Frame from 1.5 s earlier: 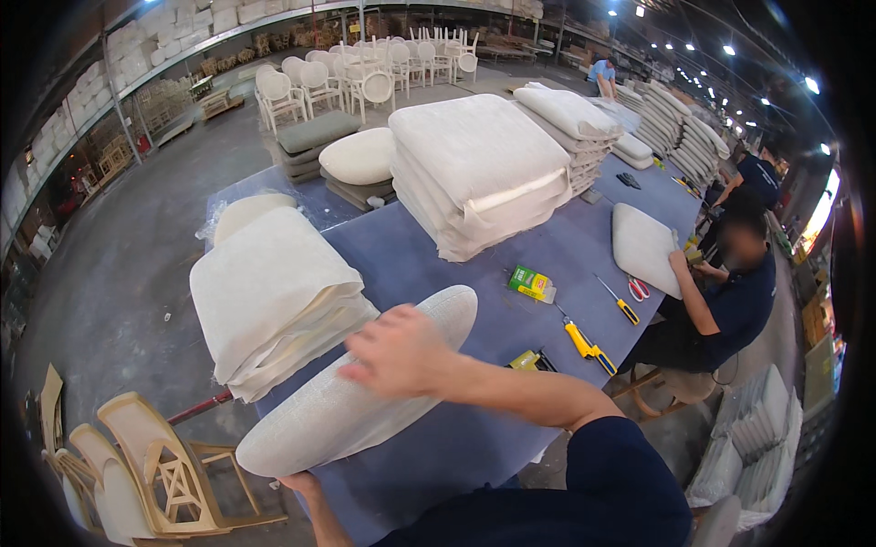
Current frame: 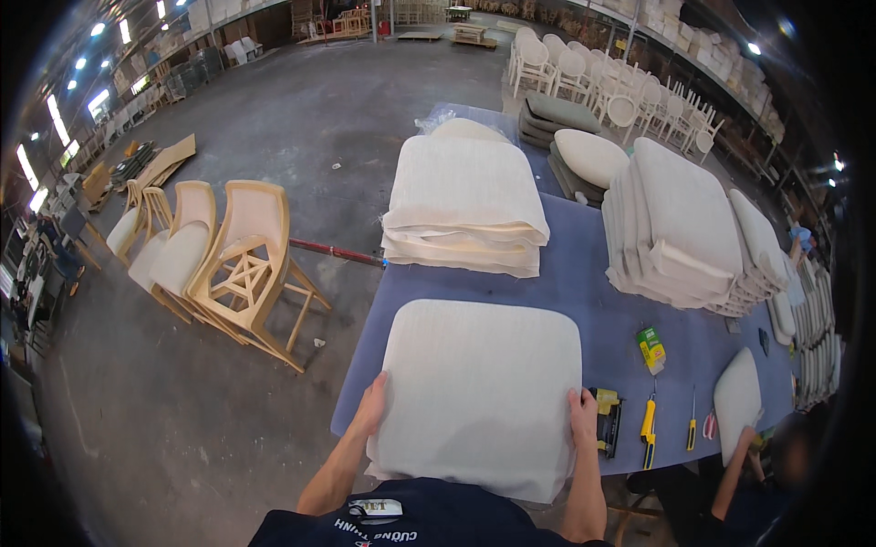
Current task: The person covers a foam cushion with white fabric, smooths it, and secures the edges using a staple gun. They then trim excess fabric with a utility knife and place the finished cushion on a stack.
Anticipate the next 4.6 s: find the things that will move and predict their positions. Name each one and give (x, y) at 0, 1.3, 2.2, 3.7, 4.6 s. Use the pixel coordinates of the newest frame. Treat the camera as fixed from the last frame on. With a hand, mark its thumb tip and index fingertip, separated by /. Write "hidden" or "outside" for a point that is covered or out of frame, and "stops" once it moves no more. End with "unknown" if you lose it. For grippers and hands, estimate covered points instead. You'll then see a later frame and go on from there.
white fabric-covered seat cushion: (476, 397) (485, 401) (490, 403) (487, 408) (493, 416)
left hand: (382, 373)/(389, 382) (438, 345)/(433, 322) (527, 332)/(526, 314) (484, 345)/(478, 321) (490, 330)/(478, 303)
right hand: (571, 391)/(569, 388) (513, 483)/(504, 488) (474, 490)/(464, 491) (496, 490)/(483, 491) (473, 492)/(464, 497)

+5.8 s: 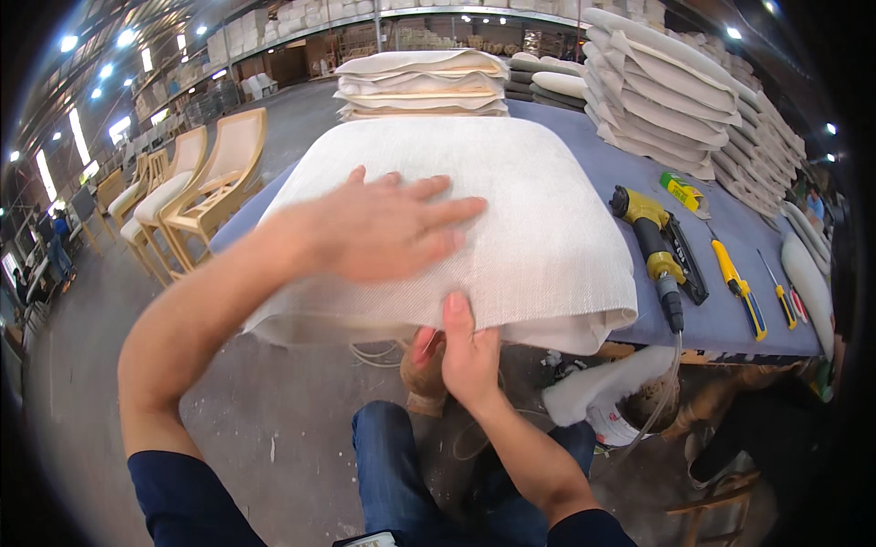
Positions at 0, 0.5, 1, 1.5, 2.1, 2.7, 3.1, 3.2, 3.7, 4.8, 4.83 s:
white fabric-covered seat cushion: (445, 226) (497, 236) (491, 238) (499, 243) (490, 241) (459, 235) (437, 234) (440, 229) (450, 231) (424, 238) (424, 239)
left hand: (458, 220)/(470, 188) (468, 103)/(459, 100) (464, 110)/(444, 111) (474, 116)/(457, 113) (475, 162)/(473, 139) (468, 278)/(488, 215) (468, 287)/(498, 224) (468, 293)/(501, 227) (465, 292)/(496, 225) (426, 273)/(466, 217) (428, 274)/(468, 218)
right hand: (455, 292)/(419, 319) (434, 313)/(412, 361) (414, 328)/(404, 373) (418, 335)/(407, 374) (418, 303)/(404, 355) (453, 314)/(422, 341) (466, 308)/(429, 337) (465, 320)/(433, 352) (443, 303)/(418, 323) (449, 317)/(417, 350) (448, 318)/(417, 351)

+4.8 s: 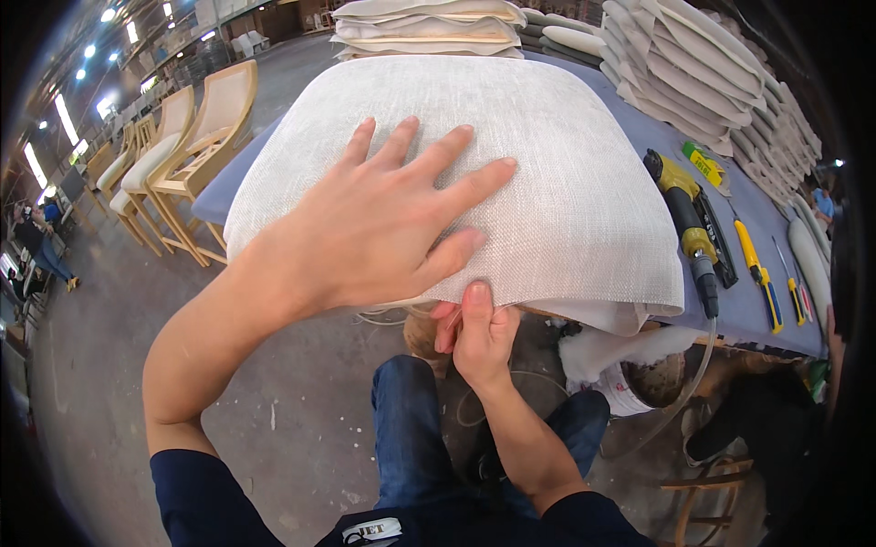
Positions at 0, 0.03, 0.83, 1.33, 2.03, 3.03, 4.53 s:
white fabric-covered seat cushion: (452, 185) (451, 186) (406, 190) (503, 194) (477, 183) (473, 187) (461, 195)
left hand: (455, 227)/(505, 162) (457, 229)/(508, 163) (482, 270)/(519, 174) (335, 261)/(413, 187) (380, 287)/(421, 254) (517, 305)/(554, 217) (495, 303)/(545, 191)
right hand: (476, 279)/(437, 315) (476, 280)/(437, 316) (484, 305)/(450, 291) (444, 273)/(408, 302) (472, 310)/(437, 335) (492, 299)/(451, 297) (472, 299)/(440, 301)

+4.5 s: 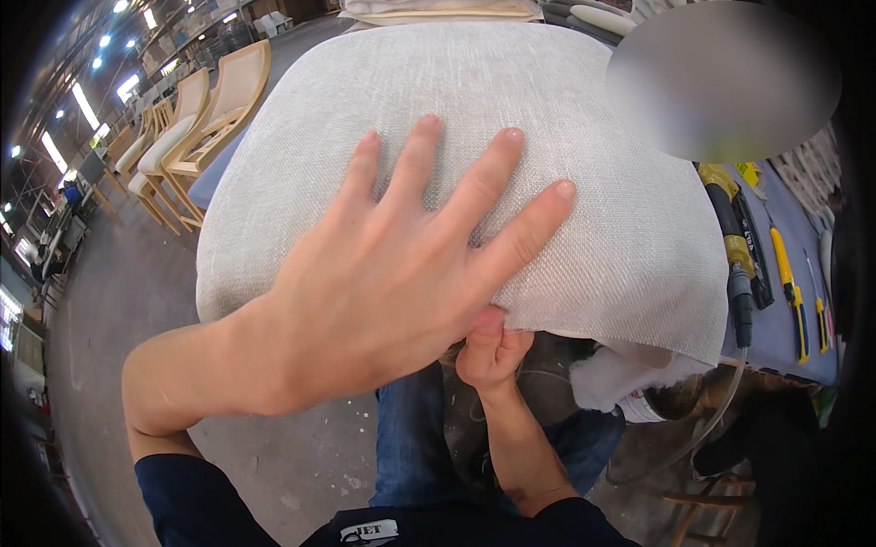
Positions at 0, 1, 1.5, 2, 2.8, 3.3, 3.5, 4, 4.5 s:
white fabric-covered seat cushion: (458, 191) (480, 165) (465, 175) (462, 185) (452, 206) (480, 196) (486, 195) (486, 202) (475, 210)
yellow and black pneumatic staple gun: (732, 239) (732, 239) (732, 239) (725, 217) (781, 429) (522, 407) (513, 404) (510, 404) (724, 429)
left hand: (492, 323)/(559, 191) (486, 288)/(541, 206) (463, 290)/(535, 208) (492, 269)/(558, 202) (488, 271)/(570, 200) (451, 276)/(563, 204) (448, 265)/(558, 203) (459, 263)/(567, 202) (471, 273)/(562, 201)
right hand: (470, 311)/(435, 310) (474, 314)/(449, 290) (601, 452)/(566, 414) (703, 206)/(719, 173) (713, 425)/(746, 391) (466, 424)/(491, 373) (467, 414)/(495, 364) (471, 396)/(499, 354) (650, 468)/(693, 434)

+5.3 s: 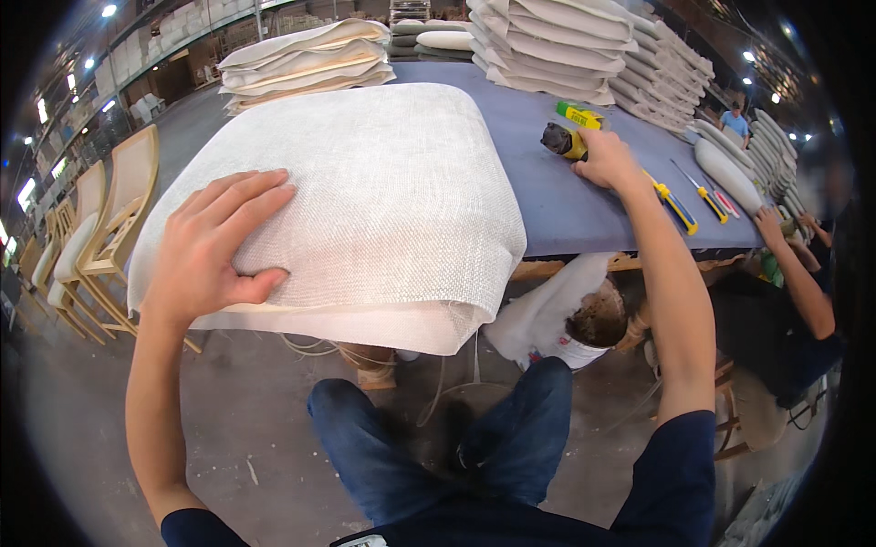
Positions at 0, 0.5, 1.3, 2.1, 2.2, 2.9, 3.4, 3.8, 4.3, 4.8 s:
white fabric-covered seat cushion: (342, 205) (360, 199) (370, 198) (369, 204) (367, 203) (352, 204) (345, 200) (346, 215) (340, 204) (355, 203)
yellow and black pneumatic staple gun: (586, 150) (599, 172) stops
tuft of white batting: hidden hidden (538, 226) (544, 227) (546, 221) (548, 248) (540, 259) (566, 273) (471, 334) (581, 252)
left hand: (289, 270)/(283, 190) (469, 271)/(487, 233) (530, 171)/(525, 162) (531, 169)/(522, 166) (530, 170)/(522, 165) (531, 178)/(532, 175) (541, 194)/(535, 198) (543, 190)/(535, 199) (530, 188)/(524, 192) (542, 190)/(533, 190)
right hand: (576, 167)/(582, 143) (522, 318)/(570, 203) (537, 251)/(565, 197) (542, 236)/(544, 203) (545, 225)/(544, 199) (552, 249)/(558, 224) (550, 267)/(563, 265) (562, 296)/(566, 270) (479, 374)/(476, 362) (577, 247)/(579, 222)

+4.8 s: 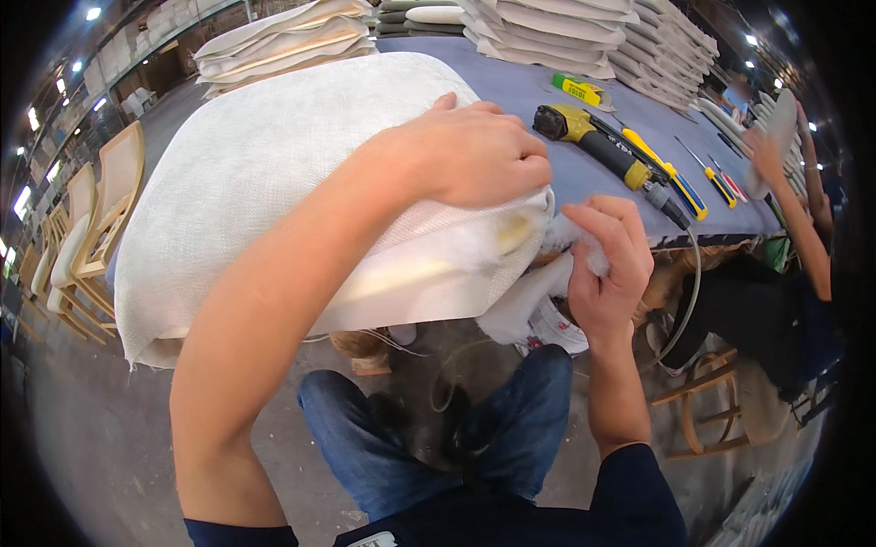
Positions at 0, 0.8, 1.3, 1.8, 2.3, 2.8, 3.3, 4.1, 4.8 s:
white fabric-covered seat cushion: (322, 191) (317, 187) (311, 192) (317, 194) (350, 192) (371, 190) (365, 190) (343, 196) (372, 192)
tuft of white batting: (578, 243) (522, 278) (495, 253) (493, 275) (457, 375) (601, 285) hidden hidden hidden
yellow utility knife: (667, 171) (667, 171) (667, 171) (667, 171) (667, 171) (667, 171) (667, 171) (667, 171) (648, 153)
left hand: (532, 169)/(524, 170) (523, 182)/(517, 183) (525, 166)/(519, 171) (524, 170)/(516, 168) (522, 166)/(520, 163) (520, 163)/(516, 160) (523, 166)/(519, 161) (512, 184)/(532, 172) (447, 365)/(457, 332)
right hand: (573, 236)/(576, 209) (526, 261)/(549, 277) (464, 246)/(494, 245) (466, 277)/(484, 260) (452, 365)/(441, 353) (590, 271)/(595, 260) (593, 314)/(608, 297) (545, 223)/(548, 172) (624, 139)/(632, 132)

